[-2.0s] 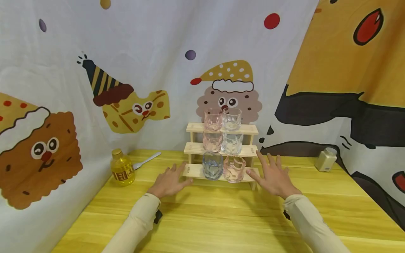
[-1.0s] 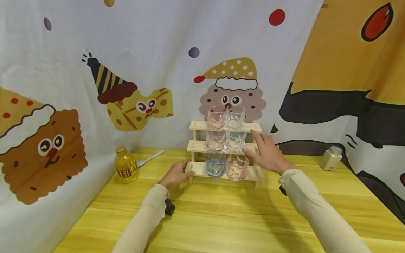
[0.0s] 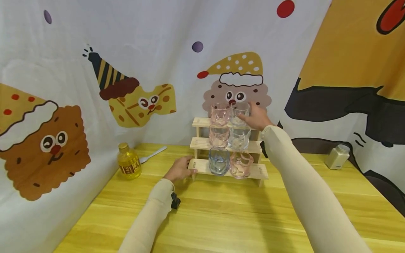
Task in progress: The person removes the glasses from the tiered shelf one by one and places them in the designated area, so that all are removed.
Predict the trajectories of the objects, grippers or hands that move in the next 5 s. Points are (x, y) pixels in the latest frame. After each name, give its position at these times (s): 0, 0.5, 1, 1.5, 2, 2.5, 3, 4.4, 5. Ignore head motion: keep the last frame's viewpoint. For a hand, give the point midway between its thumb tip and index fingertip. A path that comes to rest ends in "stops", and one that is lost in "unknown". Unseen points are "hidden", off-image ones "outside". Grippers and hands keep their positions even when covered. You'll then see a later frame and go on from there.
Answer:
clear drinking glass: (240, 114) (240, 114) (241, 114) (250, 114) (265, 116) (281, 121) (283, 131) (275, 158) (275, 157)
right hand: (245, 107) (242, 107) (243, 108) (252, 106) (269, 108) (284, 113) (288, 124) (279, 153) (279, 153)

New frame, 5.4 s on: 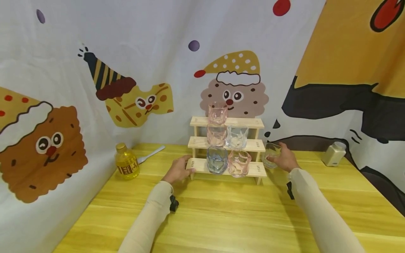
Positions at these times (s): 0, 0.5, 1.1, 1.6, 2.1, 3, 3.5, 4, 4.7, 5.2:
pink drinking glass: (218, 114) (218, 114) (218, 114) (218, 114) (218, 114) (218, 114) (219, 113) (228, 110) (251, 113) (268, 124)
right hand: (276, 150) (273, 136) (249, 115) (234, 109) (225, 106) (219, 107) (221, 107) (229, 103) (252, 104) (271, 114)

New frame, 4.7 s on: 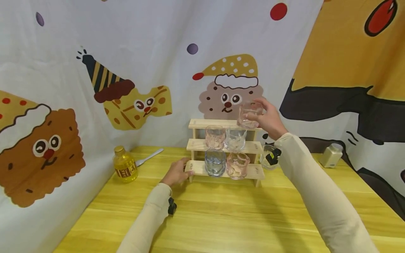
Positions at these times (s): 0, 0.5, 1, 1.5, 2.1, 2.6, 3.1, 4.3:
pink drinking glass: (249, 115) (266, 126) (280, 137) (292, 150) (292, 162) (290, 163) (288, 161) (290, 159)
right hand: (250, 106) (269, 116) (283, 130) (296, 142) (296, 156) (293, 158) (292, 156) (247, 133)

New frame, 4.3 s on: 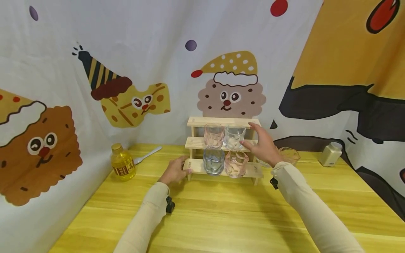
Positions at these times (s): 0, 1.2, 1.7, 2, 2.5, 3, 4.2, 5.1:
clear drinking glass: (235, 138) (235, 138) (246, 135) (260, 144) (289, 157) (307, 168) (309, 166) (309, 165)
right hand: (246, 132) (237, 130) (249, 126) (264, 134) (293, 149) (312, 161) (318, 161) (309, 148)

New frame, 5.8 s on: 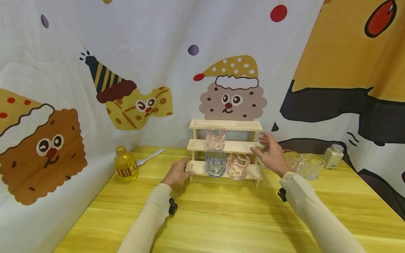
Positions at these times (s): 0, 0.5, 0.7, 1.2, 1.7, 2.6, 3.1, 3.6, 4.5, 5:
pink drinking glass: (216, 138) (216, 138) (216, 138) (216, 138) (216, 137) (231, 131) (254, 135) (270, 145) (277, 167) (276, 173)
right hand: (258, 140) (238, 135) (233, 133) (218, 131) (216, 131) (232, 122) (256, 127) (273, 136) (278, 163) (277, 169)

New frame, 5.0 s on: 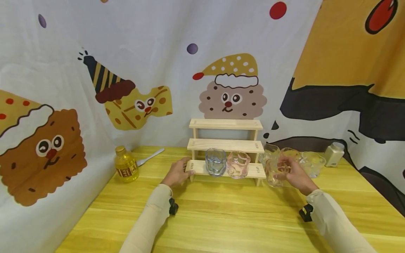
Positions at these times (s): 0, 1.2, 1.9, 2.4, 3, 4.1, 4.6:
pink drinking glass: (238, 165) (238, 165) (238, 164) (239, 164) (248, 168) (297, 181) (300, 177)
right hand: (278, 167) (257, 159) (237, 158) (237, 158) (246, 162) (293, 173) (299, 171)

